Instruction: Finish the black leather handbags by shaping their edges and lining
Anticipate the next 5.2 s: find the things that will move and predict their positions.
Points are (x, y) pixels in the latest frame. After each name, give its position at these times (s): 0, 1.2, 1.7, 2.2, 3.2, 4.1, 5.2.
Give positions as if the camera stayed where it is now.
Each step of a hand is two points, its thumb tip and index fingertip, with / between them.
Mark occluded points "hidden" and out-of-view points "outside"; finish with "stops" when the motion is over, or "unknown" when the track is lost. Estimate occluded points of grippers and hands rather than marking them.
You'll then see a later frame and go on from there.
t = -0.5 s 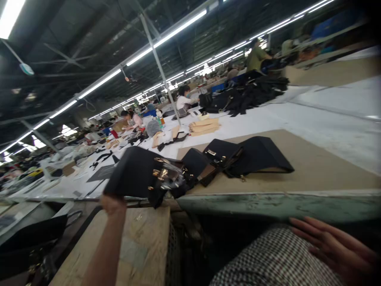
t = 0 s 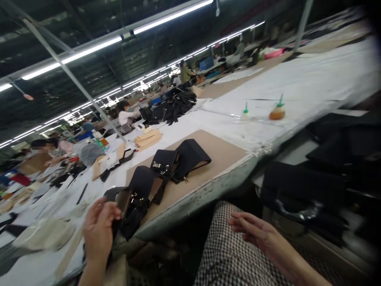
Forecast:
black leather handbag with gold fittings: (190, 159) (228, 168) outside outside (221, 243) (227, 250) (232, 248)
left hand: (110, 206)/(106, 198) (221, 157)/(214, 164) (295, 285)/outside (250, 260)/(244, 266) (199, 225)/(198, 222) (210, 220)/(210, 220) (233, 217)/(229, 224)
right hand: (243, 218)/(233, 216) (263, 255)/(243, 240) (316, 245)/(308, 228) unknown

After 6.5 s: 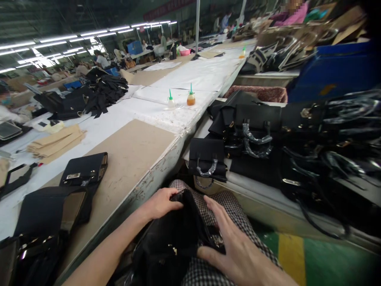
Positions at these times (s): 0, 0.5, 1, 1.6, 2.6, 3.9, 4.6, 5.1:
black leather handbag with gold fittings: (171, 238) (210, 258) (209, 248) (211, 249) (201, 256) (209, 253) (204, 252) (196, 249)
left hand: (184, 205)/(184, 203) (177, 232)/(187, 227) (202, 227)/(207, 218) (204, 223)/(208, 216) (200, 222)/(202, 218) (203, 219)/(203, 222) (191, 224)/(192, 210) (178, 214)/(175, 217)
right hand: (202, 237)/(205, 195) (247, 237)/(224, 213) (230, 234)/(218, 219) (234, 231)/(235, 227) (239, 245)/(233, 247) (233, 225)/(227, 226) (198, 223)/(195, 217) (183, 221)/(183, 214)

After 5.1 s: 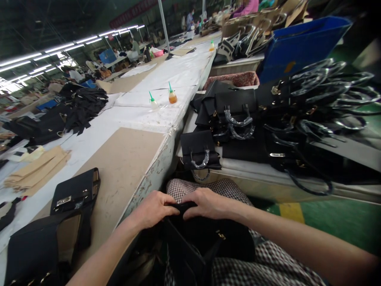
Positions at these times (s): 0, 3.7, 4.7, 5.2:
black leather handbag with gold fittings: (202, 242) (198, 226) (174, 238) (175, 235)
left hand: (179, 212)/(177, 216) (172, 248)/(166, 222) (155, 253)/(154, 235) (152, 231)/(154, 233)

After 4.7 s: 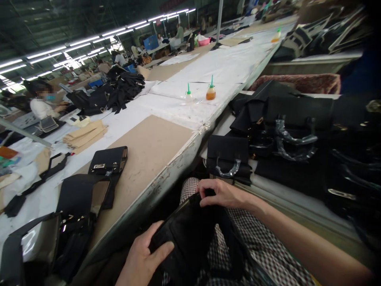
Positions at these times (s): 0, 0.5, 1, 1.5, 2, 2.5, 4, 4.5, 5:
black leather handbag with gold fittings: (190, 237) (191, 234) (193, 242) (192, 241) (197, 240) (202, 238) (243, 258) (243, 259) (243, 262)
left hand: (170, 242)/(170, 224) (170, 221)/(171, 223) (176, 220)/(175, 221) (190, 212)/(185, 216) (200, 208)/(199, 212) (209, 206)/(201, 213) (222, 215)/(217, 216) (221, 212)/(216, 215) (223, 218)/(228, 226)
right hand: (202, 204)/(205, 200) (200, 195)/(205, 197) (203, 198)/(207, 202) (205, 200)/(209, 203) (209, 200)/(214, 203) (219, 203)/(218, 186) (270, 235)/(253, 228) (269, 233)/(257, 233) (271, 240)/(252, 228)

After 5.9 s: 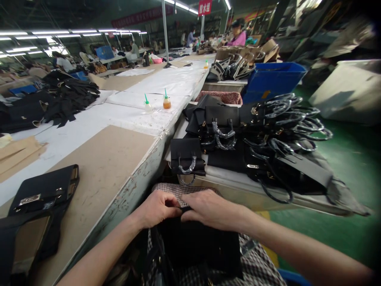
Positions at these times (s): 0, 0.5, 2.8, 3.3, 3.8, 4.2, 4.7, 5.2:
black leather handbag with gold fittings: (196, 248) (182, 243) hidden hidden hidden hidden hidden hidden
black leather handbag with gold clasp: (46, 192) (46, 192) (46, 192) (46, 192) (57, 195) (121, 182) (179, 218) (187, 228)
left hand: (182, 213)/(179, 215) (156, 222)/(159, 221) unknown
right hand: (185, 216)/(191, 209) (181, 213)/(179, 218) unknown

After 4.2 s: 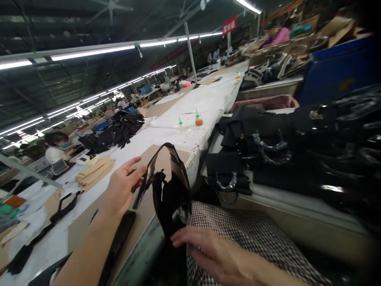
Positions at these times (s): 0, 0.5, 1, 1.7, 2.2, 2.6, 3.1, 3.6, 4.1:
black leather handbag with gold clasp: (167, 191) (221, 232) (232, 245) (232, 265) (212, 251) (200, 250) (207, 250) (206, 255) (204, 261)
left hand: (146, 167)/(142, 159) (190, 189)/(187, 181) (203, 217)/(198, 211) (200, 253)/(205, 245) (166, 234)/(174, 234) (172, 252)/(168, 234) (174, 243)/(180, 235) (172, 243)/(177, 234) (167, 247)/(172, 235)
right hand: (196, 250)/(177, 244) outside unknown

